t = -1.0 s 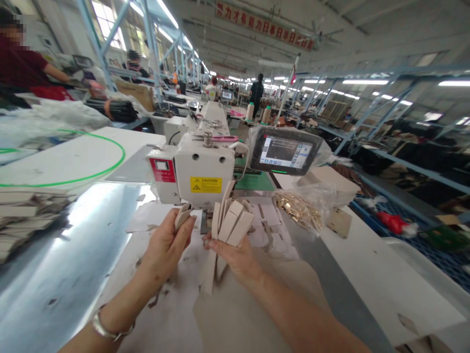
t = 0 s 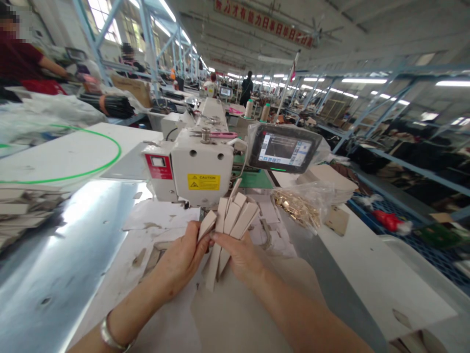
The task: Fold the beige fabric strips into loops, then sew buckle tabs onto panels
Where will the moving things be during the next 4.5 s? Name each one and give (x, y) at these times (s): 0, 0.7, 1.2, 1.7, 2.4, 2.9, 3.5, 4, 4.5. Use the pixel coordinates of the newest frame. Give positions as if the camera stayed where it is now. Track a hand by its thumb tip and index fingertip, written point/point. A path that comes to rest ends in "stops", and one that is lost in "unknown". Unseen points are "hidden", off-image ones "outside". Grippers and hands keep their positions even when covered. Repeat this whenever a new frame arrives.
bundle of beige fabric strips: (229, 229) (235, 224) (232, 227) (230, 228) (227, 234) (224, 244) (213, 258) (217, 260) (226, 256)
left hand: (208, 236)/(203, 239) (209, 238)/(207, 239) (214, 241)/(220, 238) (203, 228)/(211, 221) (214, 227)/(216, 186) (208, 230)/(229, 230) (211, 249)/(215, 249) (209, 231)/(208, 238) (166, 206)/(162, 211)
right hand: (211, 236)/(214, 235) (218, 230)/(222, 224) (212, 236)/(215, 226) (208, 241)/(209, 227) (204, 249)/(207, 231) (201, 258)/(206, 239) (192, 274)/(201, 247) (190, 274)/(202, 247) (202, 265)/(206, 248)

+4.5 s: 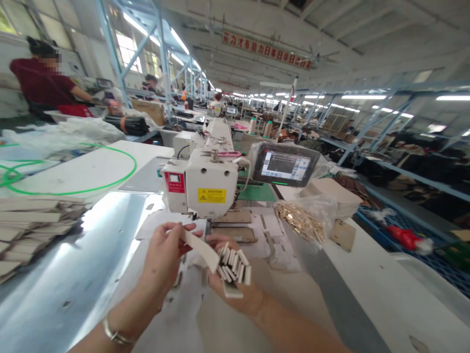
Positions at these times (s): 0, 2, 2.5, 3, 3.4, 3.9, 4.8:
bundle of beige fabric strips: (231, 266) (216, 278) outside outside outside outside outside
left hand: (177, 218)/(174, 222) (202, 292)/(204, 265) outside outside outside outside outside
right hand: (209, 273)/(213, 257) (186, 321)/(197, 259) (199, 289)/(197, 262) (198, 285)/(196, 263) (196, 280)/(195, 263) (196, 284)/(194, 268) (195, 284)/(191, 274)

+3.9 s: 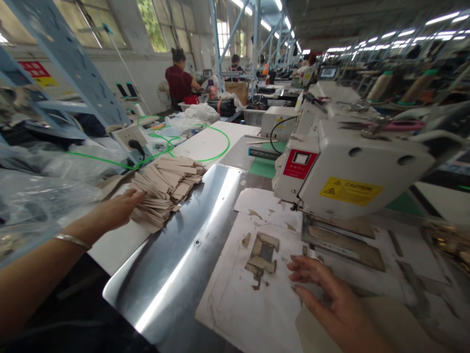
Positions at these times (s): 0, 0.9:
left hand: (128, 210)/(148, 194) (160, 198)/(162, 190)

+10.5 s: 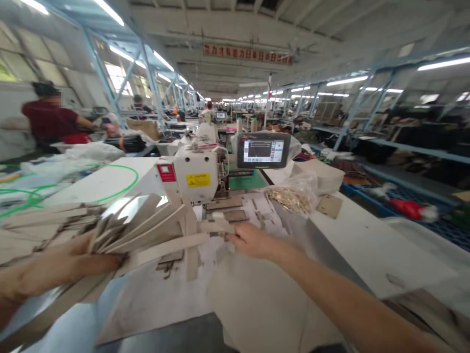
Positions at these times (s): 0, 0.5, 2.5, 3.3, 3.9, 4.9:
loose bunch of beige fabric strips: hidden (176, 238) (221, 202) (256, 203) (228, 209) (241, 218)
right hand: (225, 239)/(228, 244) (216, 245)/(218, 222) (198, 217)/(203, 208) (259, 182)/(262, 184) (213, 217)/(217, 208) (236, 209)/(232, 206)

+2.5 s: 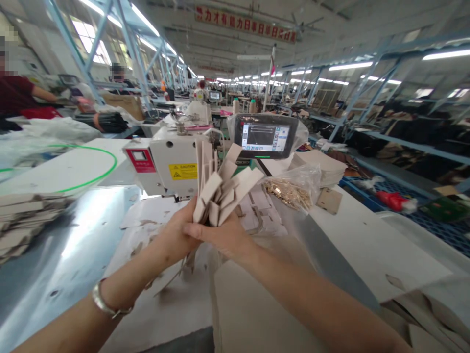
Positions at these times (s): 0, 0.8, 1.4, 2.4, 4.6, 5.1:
loose bunch of beige fabric strips: (214, 201) (256, 201) (223, 212) (238, 219) (196, 215) (199, 223)
left hand: (212, 224)/(216, 206) (192, 228)/(196, 228) (216, 173)/(213, 173) (167, 221)/(172, 228) (210, 232)/(206, 219) unknown
right hand: (182, 224)/(190, 210) (261, 176)/(264, 178) (203, 225)/(208, 209) (233, 208)/(228, 204) (166, 238)/(186, 205) (173, 241)/(182, 216)

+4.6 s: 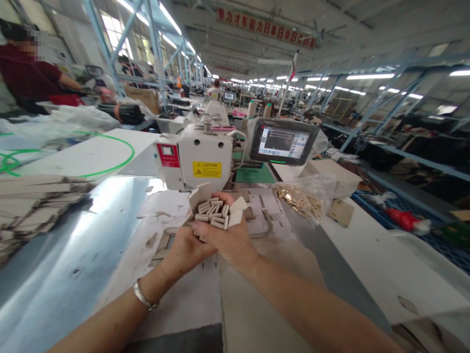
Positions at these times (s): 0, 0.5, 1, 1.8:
loose bunch of beige fabric strips: (214, 213) (218, 221) (226, 218) (219, 217)
right hand: (190, 233)/(208, 203) (193, 236)/(201, 212) (207, 229)/(213, 214) (202, 225)/(202, 214)

